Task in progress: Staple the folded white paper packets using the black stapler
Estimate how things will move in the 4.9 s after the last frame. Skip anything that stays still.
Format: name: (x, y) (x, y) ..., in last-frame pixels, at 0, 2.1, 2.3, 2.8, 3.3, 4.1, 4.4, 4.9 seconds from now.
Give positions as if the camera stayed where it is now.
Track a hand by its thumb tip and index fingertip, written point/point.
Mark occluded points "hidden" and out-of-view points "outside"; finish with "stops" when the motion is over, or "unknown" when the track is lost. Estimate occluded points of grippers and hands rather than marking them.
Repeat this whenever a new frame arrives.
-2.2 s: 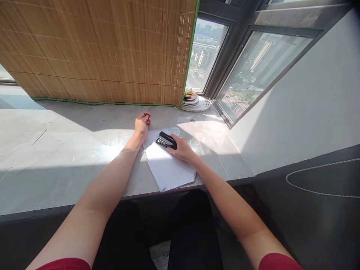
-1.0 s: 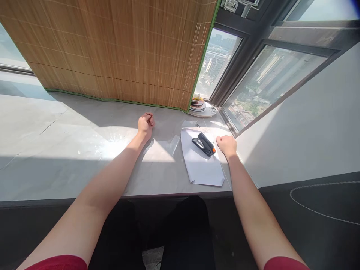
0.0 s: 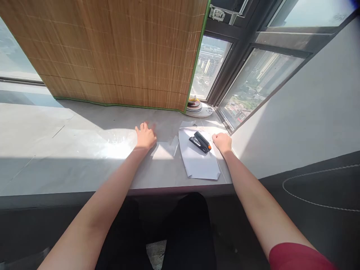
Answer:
black stapler with orange button: (200, 143) (200, 143) (200, 143) (200, 143) (128, 143) (166, 144) (164, 146) (164, 146)
folded white paper packet: (199, 154) (199, 154) (199, 154) (199, 154) (124, 161) (164, 159) stops
right hand: (214, 135)/(215, 139) (188, 123)/(192, 129) (184, 124)/(190, 129) (176, 132)/(175, 135) (128, 152)/(130, 146) (166, 152)/(169, 147) (170, 151)/(168, 145) (171, 152)/(172, 139)

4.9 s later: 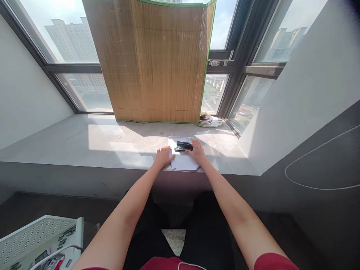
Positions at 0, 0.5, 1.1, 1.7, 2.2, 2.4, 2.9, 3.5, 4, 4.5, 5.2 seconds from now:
left hand: (174, 155)/(172, 150) (174, 155)/(171, 150) (174, 155)/(170, 148) (163, 143)/(165, 141) unknown
right hand: (189, 149)/(189, 140) (190, 152)/(190, 143) (193, 152)/(191, 143) (184, 147)/(182, 144) (183, 147)/(179, 143) (185, 148)/(185, 143) (173, 154)/(174, 154) (196, 143)/(196, 144) (203, 136)/(201, 136) (201, 145)/(201, 143) (201, 145)/(201, 143)

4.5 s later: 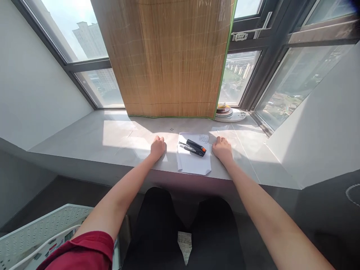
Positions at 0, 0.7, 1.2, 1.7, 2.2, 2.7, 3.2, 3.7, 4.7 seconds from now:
left hand: (164, 143)/(166, 141) (169, 144)/(171, 145) (168, 147)/(172, 146) (172, 143)/(178, 140) (180, 146)/(183, 142) (181, 147)/(183, 147) (182, 147)/(184, 148) (183, 147)/(184, 148) (178, 150)/(180, 145)
right hand: (216, 144)/(216, 142) (216, 143)/(216, 141) (197, 153)/(198, 149) (200, 153)/(199, 150) stops

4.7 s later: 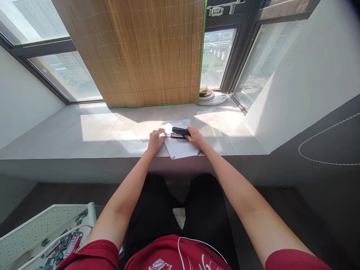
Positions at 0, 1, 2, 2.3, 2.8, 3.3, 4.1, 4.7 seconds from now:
black stapler with orange button: (180, 133) (181, 133) (204, 124) (202, 124) (201, 123) stops
left hand: (165, 136)/(166, 131) (167, 140)/(174, 134) (173, 134)/(173, 130) (181, 127)/(181, 122) (182, 127)/(183, 122) (190, 135)/(194, 130) (191, 134)/(196, 128) unknown
right hand: (186, 135)/(185, 133) (183, 137)/(182, 128) (209, 124)/(205, 119) (205, 124)/(200, 118) (203, 124)/(197, 117) (201, 124)/(194, 115) (202, 124)/(193, 116) (200, 125)/(192, 118)

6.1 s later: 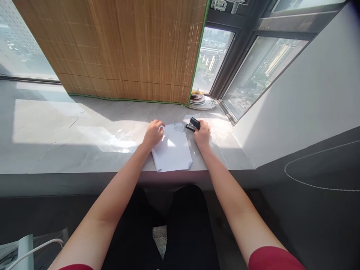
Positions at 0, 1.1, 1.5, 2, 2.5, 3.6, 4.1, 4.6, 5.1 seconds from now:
black stapler with orange button: (193, 125) (166, 132) (167, 135) (165, 132) (188, 131) (190, 134) (190, 134) (190, 134) (141, 142)
folded white paper packet: (171, 148) (170, 147) (170, 147) (168, 148) (191, 145) (193, 145) (193, 145) (190, 145) (143, 154)
left hand: (160, 128)/(166, 126) (137, 133)/(137, 129) (137, 133)/(137, 129) (137, 133)/(136, 129) (137, 133)/(136, 128) (109, 135)/(105, 130) (105, 137)/(101, 132) stops
right hand: (198, 129)/(197, 123) (164, 134)/(169, 124) (202, 136)/(201, 140) (161, 136)/(163, 129) (186, 135)/(186, 132) (216, 137)/(216, 141) (211, 133)/(210, 139) (188, 126)/(185, 124) (138, 131)/(138, 124)

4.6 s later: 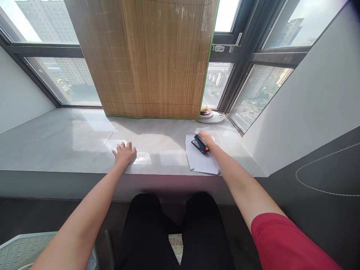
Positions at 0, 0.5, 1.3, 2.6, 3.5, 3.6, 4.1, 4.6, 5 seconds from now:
black stapler with orange button: (201, 145) (159, 151) (154, 152) (177, 146) (179, 148) (179, 148) (178, 147) (183, 150) (183, 149)
folded white paper packet: (202, 154) (161, 162) (157, 161) (180, 159) stops
left hand: (133, 147)/(130, 143) (133, 147)/(130, 143) (134, 147)/(130, 144) (134, 147)/(130, 143) (164, 152)/(165, 147) (170, 155)/(171, 149) (172, 156)/(171, 150) stops
right hand: (200, 137)/(197, 135) (158, 142)/(158, 136) (195, 142)/(196, 144) (175, 152)/(178, 149) (203, 147)/(204, 153) (203, 146)/(204, 152) (178, 153)/(180, 147) (187, 151)/(187, 143) (189, 152)/(190, 147)

